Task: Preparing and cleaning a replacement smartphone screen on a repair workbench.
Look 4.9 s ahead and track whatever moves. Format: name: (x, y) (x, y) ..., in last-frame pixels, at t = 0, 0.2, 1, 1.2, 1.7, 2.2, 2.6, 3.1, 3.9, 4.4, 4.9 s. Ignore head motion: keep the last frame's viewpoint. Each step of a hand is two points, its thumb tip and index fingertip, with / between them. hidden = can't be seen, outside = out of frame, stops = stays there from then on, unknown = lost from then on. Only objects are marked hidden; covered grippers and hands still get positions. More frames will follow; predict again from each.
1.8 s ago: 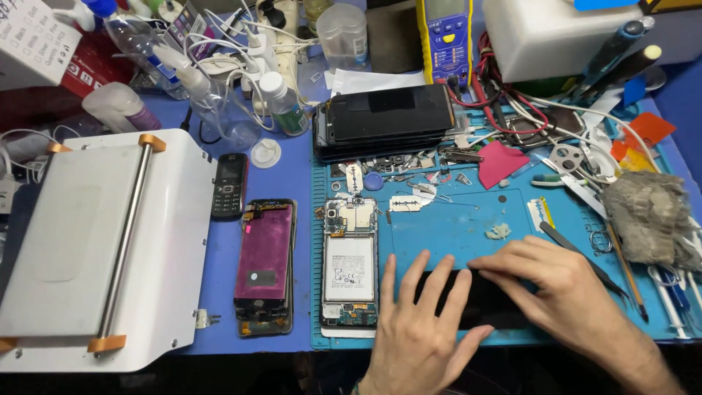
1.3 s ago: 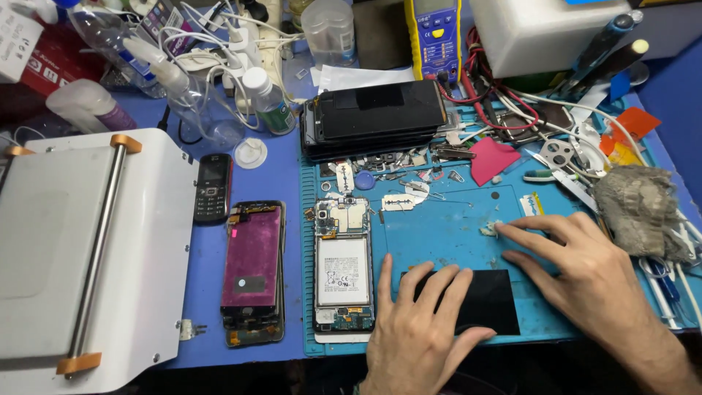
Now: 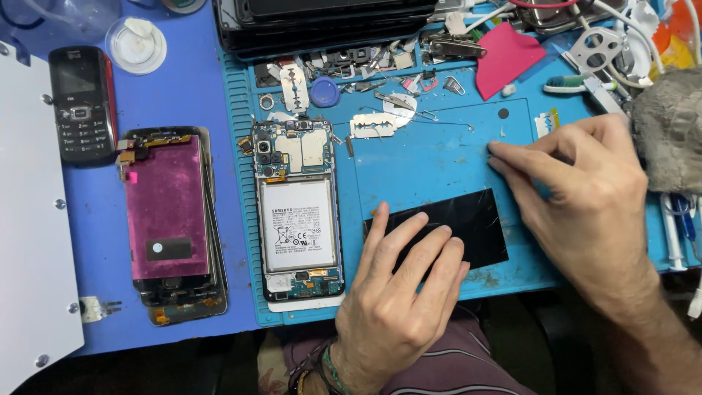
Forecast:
black smartphone screen panel: (439, 234) (438, 236) (422, 241) (422, 241) (418, 248) (422, 249) (423, 250) (419, 251) stops
small off-white cleaning wad: hidden hidden (505, 278) (524, 295) (442, 233) (423, 225) (426, 225) (432, 243) (416, 231) (420, 236) (426, 233)
left hand: (463, 264)/(460, 240) (461, 268)/(459, 241) (495, 285)/(496, 265) (507, 294)/(515, 280) (463, 282)/(428, 202) (454, 287)/(420, 207) (458, 287)/(416, 203) (459, 294)/(407, 200) (460, 290)/(402, 201) (459, 296)/(407, 204) (459, 288)/(405, 200)
right hand: (506, 163)/(497, 149) (504, 167)/(500, 141) (533, 299)/(513, 268) (530, 313)/(532, 290) (477, 238)/(467, 229) (448, 287)/(448, 206) (451, 278)/(448, 213) (485, 301)/(466, 251) (437, 297)/(445, 223) (447, 304)/(445, 232) (454, 292)/(453, 229)

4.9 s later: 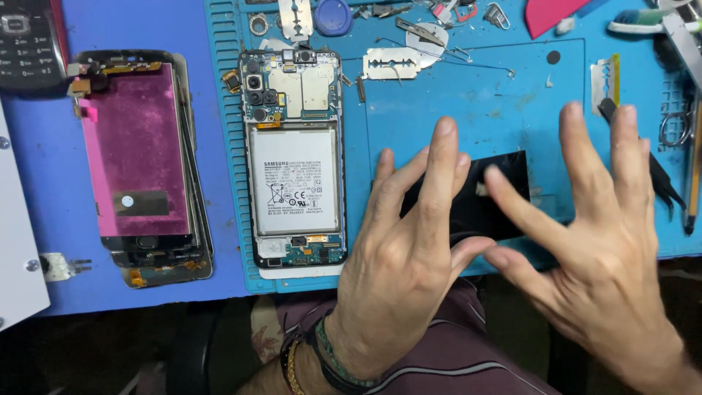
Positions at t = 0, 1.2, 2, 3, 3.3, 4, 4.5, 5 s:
black smartphone screen panel: (458, 202) (462, 205) (459, 203) (465, 207) (462, 205) (459, 206) (460, 207) (469, 186)
small off-white cleaning wad: (483, 189) (509, 203) (510, 204) (533, 211) (530, 185) (528, 182) (527, 163) (526, 147)
left hand: (491, 249)/(452, 140) (491, 255)/(460, 143) (488, 251)/(458, 141) (493, 257)/(464, 144) (493, 251)/(491, 155) (518, 246)/(495, 163) (517, 242)/(501, 162) (493, 180)/(510, 147)
right hand: (480, 251)/(491, 178) (505, 275)/(512, 206) (519, 268)/(511, 216) (538, 222)/(550, 204) (541, 183)/(542, 176) (533, 248)/(522, 195) (522, 208)/(516, 157) (514, 197)/(517, 158)

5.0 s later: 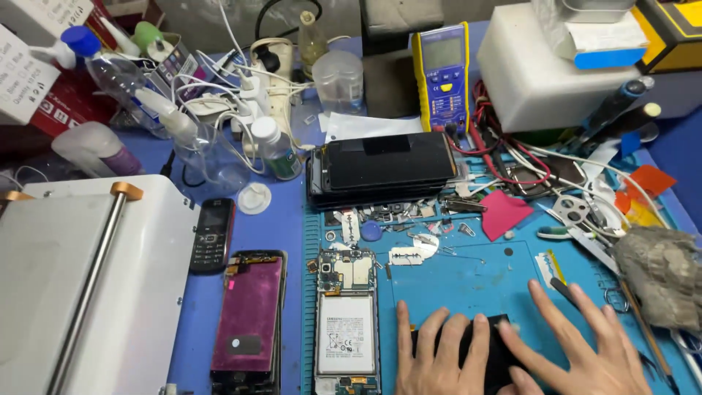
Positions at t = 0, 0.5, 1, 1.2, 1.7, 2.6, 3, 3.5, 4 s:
small off-white cleaning wad: (507, 327) (510, 333) hidden hidden hidden (487, 335) (484, 330) (494, 332) (497, 343)
left hand: (481, 348)/(484, 323) (511, 372)/(484, 319) (509, 386)/(484, 323) (508, 386)/(482, 323) (506, 385)/(479, 321) (503, 380)/(454, 314) outside/(457, 319) (502, 391)/(456, 316) (502, 393)/(458, 319)
right hand: (513, 371)/(502, 335) (516, 383)/(503, 342) (510, 375)/(503, 327) (498, 368)/(496, 314) (499, 379)/(494, 322) (497, 385)/(494, 334) (483, 380)/(484, 313) (504, 387)/(499, 327) outside/(506, 353)

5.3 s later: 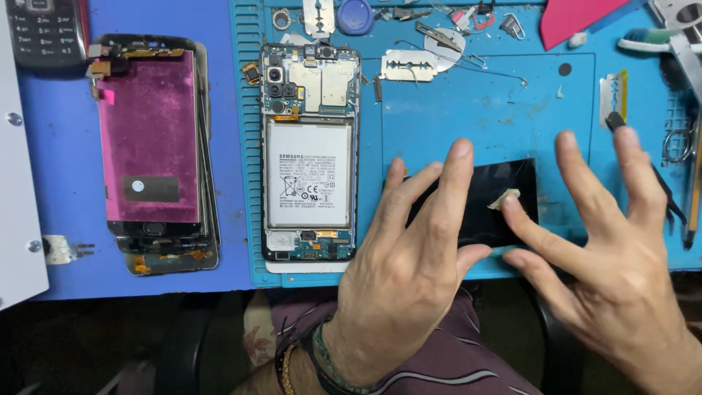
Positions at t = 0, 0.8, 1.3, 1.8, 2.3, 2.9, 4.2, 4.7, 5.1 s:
small off-white cleaning wad: (503, 199) (478, 162) (478, 164) (477, 180) (480, 193) (484, 207) (481, 192) (478, 180) (483, 197)
left hand: (485, 254)/(465, 163) (480, 244)/(458, 163) (478, 246)/(453, 167) (478, 241)/(455, 165) (480, 247)/(457, 162) (478, 253)/(453, 160) (475, 247)/(452, 159) (479, 225)/(454, 158) (477, 247)/(455, 161)
right hand: (511, 254)/(507, 214) (463, 218)/(479, 141) (471, 207)/(481, 147) (479, 231)/(487, 165) (500, 253)/(495, 193) (513, 216)/(504, 211) (510, 246)/(484, 204) (475, 243)/(466, 189) (510, 254)/(483, 216)

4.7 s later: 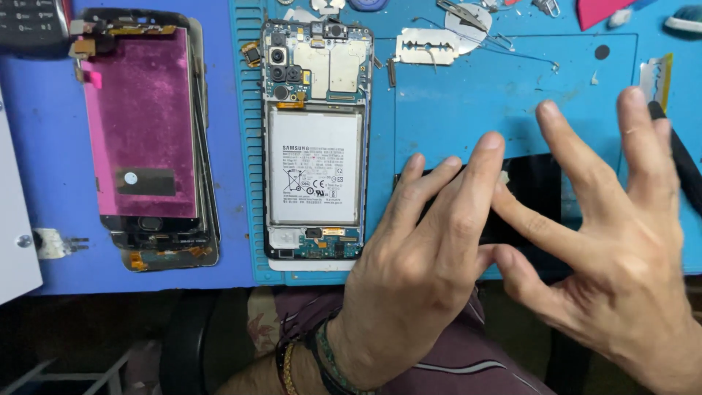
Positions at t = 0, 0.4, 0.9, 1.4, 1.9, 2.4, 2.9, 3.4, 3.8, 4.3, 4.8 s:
black smartphone screen panel: (485, 202) (484, 204) (486, 204) (488, 203) (486, 201) (489, 205) (491, 209) stops
small off-white cleaning wad: (503, 178) (507, 197) (508, 192) (513, 187) (510, 191) (507, 194) hidden hidden hidden hidden (498, 204)
left hand: (503, 229)/(486, 157) (497, 250)/(486, 160) (496, 242)/(486, 160) (491, 245)/(490, 161) (490, 242)/(490, 157) (512, 244)/(497, 151) (488, 217)/(487, 153) (474, 219)/(493, 158) (493, 222)/(489, 157) (492, 234)/(492, 161) (500, 248)/(489, 160)
right hand: (495, 246)/(489, 188) (533, 259)/(506, 217) (514, 258)/(494, 205) (506, 247)/(494, 196) (498, 235)/(501, 172) (516, 264)/(510, 208) (482, 225)/(488, 157) (482, 248)/(487, 183) (490, 233)/(482, 174) (495, 249)/(486, 197) (491, 272)/(483, 219)

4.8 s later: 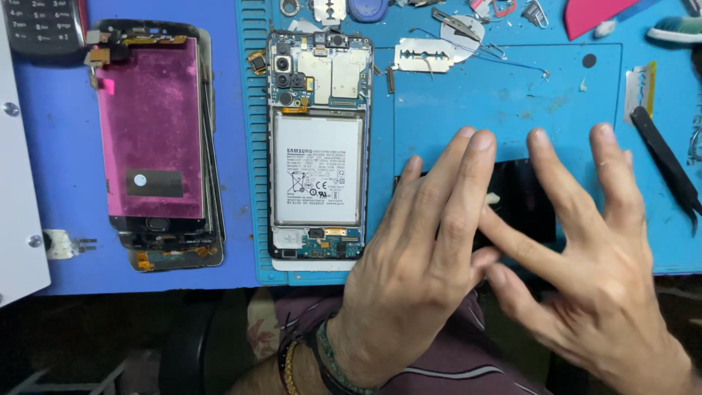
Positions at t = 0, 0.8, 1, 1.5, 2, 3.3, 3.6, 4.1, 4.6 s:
small off-white cleaning wad: (493, 199) hidden hidden hidden hidden hidden (495, 184) hidden hidden
left hand: (496, 240)/(482, 151) (497, 245)/(479, 149) (497, 239)/(480, 150) (478, 210)/(477, 149) (491, 244)/(481, 148) (503, 253)/(489, 154) (496, 233)/(485, 152) stops
right hand: (488, 266)/(478, 212) (496, 210)/(489, 191) (503, 220)/(483, 202) (468, 249)/(465, 175) (489, 267)/(471, 216) (501, 215)/(491, 183) (499, 233)/(490, 203) (502, 211)/(482, 175) (499, 211)/(483, 173)

